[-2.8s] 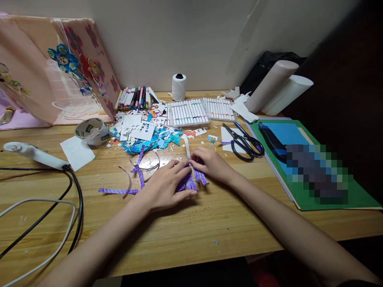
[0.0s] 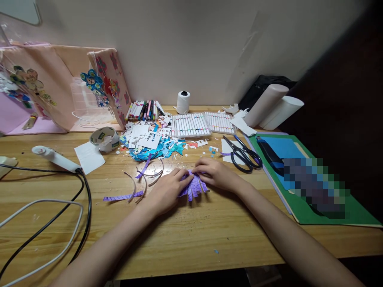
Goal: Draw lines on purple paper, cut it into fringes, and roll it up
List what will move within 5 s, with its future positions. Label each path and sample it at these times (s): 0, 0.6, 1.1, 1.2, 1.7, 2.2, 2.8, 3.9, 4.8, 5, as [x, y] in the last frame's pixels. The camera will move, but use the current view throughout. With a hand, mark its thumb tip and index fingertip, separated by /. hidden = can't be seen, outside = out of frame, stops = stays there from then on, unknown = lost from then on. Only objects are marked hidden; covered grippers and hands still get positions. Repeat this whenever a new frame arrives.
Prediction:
short purple paper strip: [145, 167] [145, 167] [146, 159] [146, 156] [165, 166] [177, 164] [177, 166] [178, 162] [168, 164] [168, 164]
left hand: [181, 187]/[196, 178] [178, 188]/[197, 179] [151, 157]/[150, 159] [149, 152]/[150, 154] [158, 154]/[155, 156] [137, 147]/[138, 142] [177, 175]/[177, 178] [175, 172]/[179, 171] [182, 188]/[182, 189] [182, 188]/[182, 188]
right hand: [197, 174]/[193, 176] [198, 173]/[194, 174] [198, 169]/[192, 170] [199, 168]/[193, 170] [194, 178]/[187, 170] [195, 173]/[189, 174] [204, 163]/[197, 162] [201, 168]/[192, 166] [197, 177]/[189, 179] [196, 178]/[188, 178]

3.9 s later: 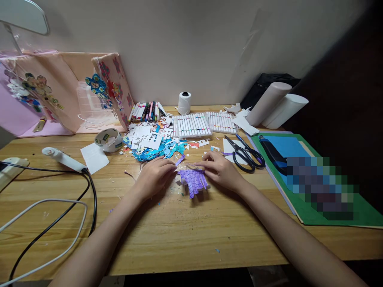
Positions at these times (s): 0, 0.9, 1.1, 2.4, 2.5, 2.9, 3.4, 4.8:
short purple paper strip: [179, 162] [170, 164] [170, 164] [176, 163] stops
left hand: [176, 172]/[181, 170] [184, 187]/[184, 189] [183, 187]/[184, 188] [180, 175]/[179, 179] [181, 175]/[180, 178] [180, 176]/[181, 179] [185, 176]/[182, 178] [182, 176]/[181, 181]
right hand: [202, 167]/[194, 166] [198, 176]/[190, 179] [197, 177]/[190, 178] [192, 175]/[186, 169] [190, 174]/[186, 163] [188, 177]/[186, 177] [188, 176]/[184, 175] [187, 172]/[189, 172]

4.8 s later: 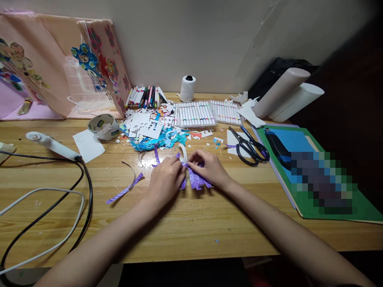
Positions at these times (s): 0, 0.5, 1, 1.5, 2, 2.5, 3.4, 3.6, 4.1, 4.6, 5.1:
left hand: [183, 168]/[181, 172] [183, 166]/[180, 169] [182, 167]/[180, 170] [182, 167]/[183, 165] [182, 167]/[186, 170] [187, 170]/[187, 171] [188, 166]/[188, 170] [188, 166]/[188, 171] [188, 167]/[188, 170] [188, 167]/[189, 170] [189, 171]/[192, 167]
right hand: [188, 163]/[190, 163] [191, 170]/[187, 169] [190, 169]/[189, 170] [191, 169]/[190, 169] [191, 169]/[190, 169] [191, 170]/[188, 167] [196, 183]/[190, 167] [195, 174]/[191, 168] [193, 164]/[191, 161] [193, 163]/[193, 166] [194, 160]/[194, 163]

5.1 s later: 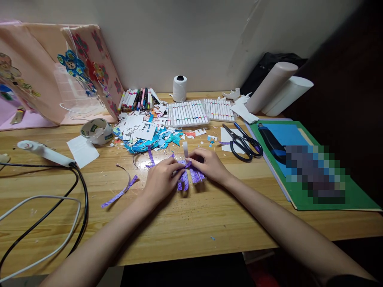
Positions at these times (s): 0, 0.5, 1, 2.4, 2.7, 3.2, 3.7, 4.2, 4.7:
woven purple paper piece with fringes: [190, 175] [189, 178] [190, 178] [193, 181] [193, 181] [191, 180] [189, 178] stops
left hand: [183, 171]/[186, 167] [185, 168]/[184, 169] [184, 168]/[187, 165] [188, 168]/[187, 167] [189, 167]/[187, 166] [188, 166]/[186, 166] [191, 165]/[185, 164] stops
right hand: [188, 160]/[188, 162] [191, 170]/[190, 166] [191, 167]/[190, 168] [196, 183]/[191, 168] [195, 171]/[192, 169] [190, 169]/[191, 166] [188, 166]/[189, 161] [195, 160]/[188, 156] [189, 162]/[188, 161]

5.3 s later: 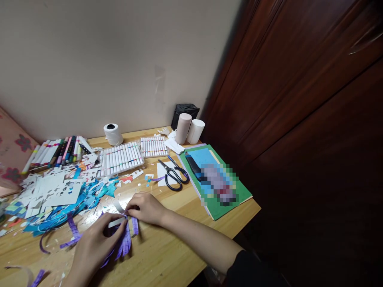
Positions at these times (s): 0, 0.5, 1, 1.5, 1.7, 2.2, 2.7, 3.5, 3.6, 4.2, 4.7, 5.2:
woven purple paper piece with fringes: [124, 238] [125, 238] [125, 236] [126, 236] [126, 237] [126, 236] [123, 241] [122, 238] [124, 238] [116, 233] [111, 236] [111, 236]
left hand: [126, 221]/[123, 219] [128, 222]/[125, 219] [126, 226]/[127, 222] [125, 227]/[129, 219] [125, 226]/[129, 219] [125, 226]/[128, 219] [121, 226]/[125, 225] [130, 229]/[131, 227] [130, 229]/[132, 225] [133, 242]/[142, 226] [132, 246]/[142, 229] [134, 245]/[142, 233]
right hand: [127, 213]/[126, 213] [127, 213]/[125, 214] [124, 213]/[125, 212] [124, 212]/[125, 211] [123, 214]/[125, 213] [130, 218]/[126, 216] [133, 219]/[132, 220] [136, 218]/[136, 216] [136, 216]/[137, 216] [138, 216]/[141, 218] [125, 223]/[126, 223] [121, 227]/[119, 226]

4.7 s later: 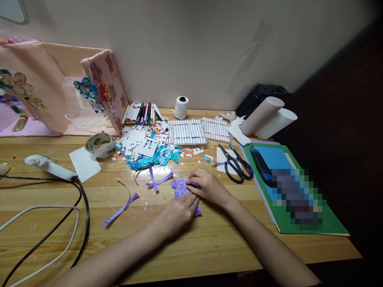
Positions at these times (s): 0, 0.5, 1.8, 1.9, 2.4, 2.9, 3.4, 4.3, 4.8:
short purple paper strip: [161, 181] [161, 181] [167, 176] [167, 176] [161, 172] [180, 188] [185, 179] [172, 168] [197, 146]
black scissors: [235, 164] [235, 164] [235, 164] [235, 164] [235, 164] [235, 164] [235, 164] [238, 155] [216, 180]
left hand: [192, 206]/[200, 197] [192, 206]/[198, 200] [176, 180]/[181, 178] [170, 174]/[172, 170] [166, 167]/[164, 169] [186, 191]/[187, 179] [185, 181]/[181, 180] [177, 173]/[172, 174] [202, 153]/[199, 156]
right hand: [187, 186]/[187, 186] [184, 187]/[182, 186] [187, 180]/[181, 179] [188, 179]/[182, 179] [190, 178]/[184, 180] [188, 186]/[185, 187] [187, 181]/[194, 180] [234, 161]/[240, 158] [226, 177]/[197, 182]

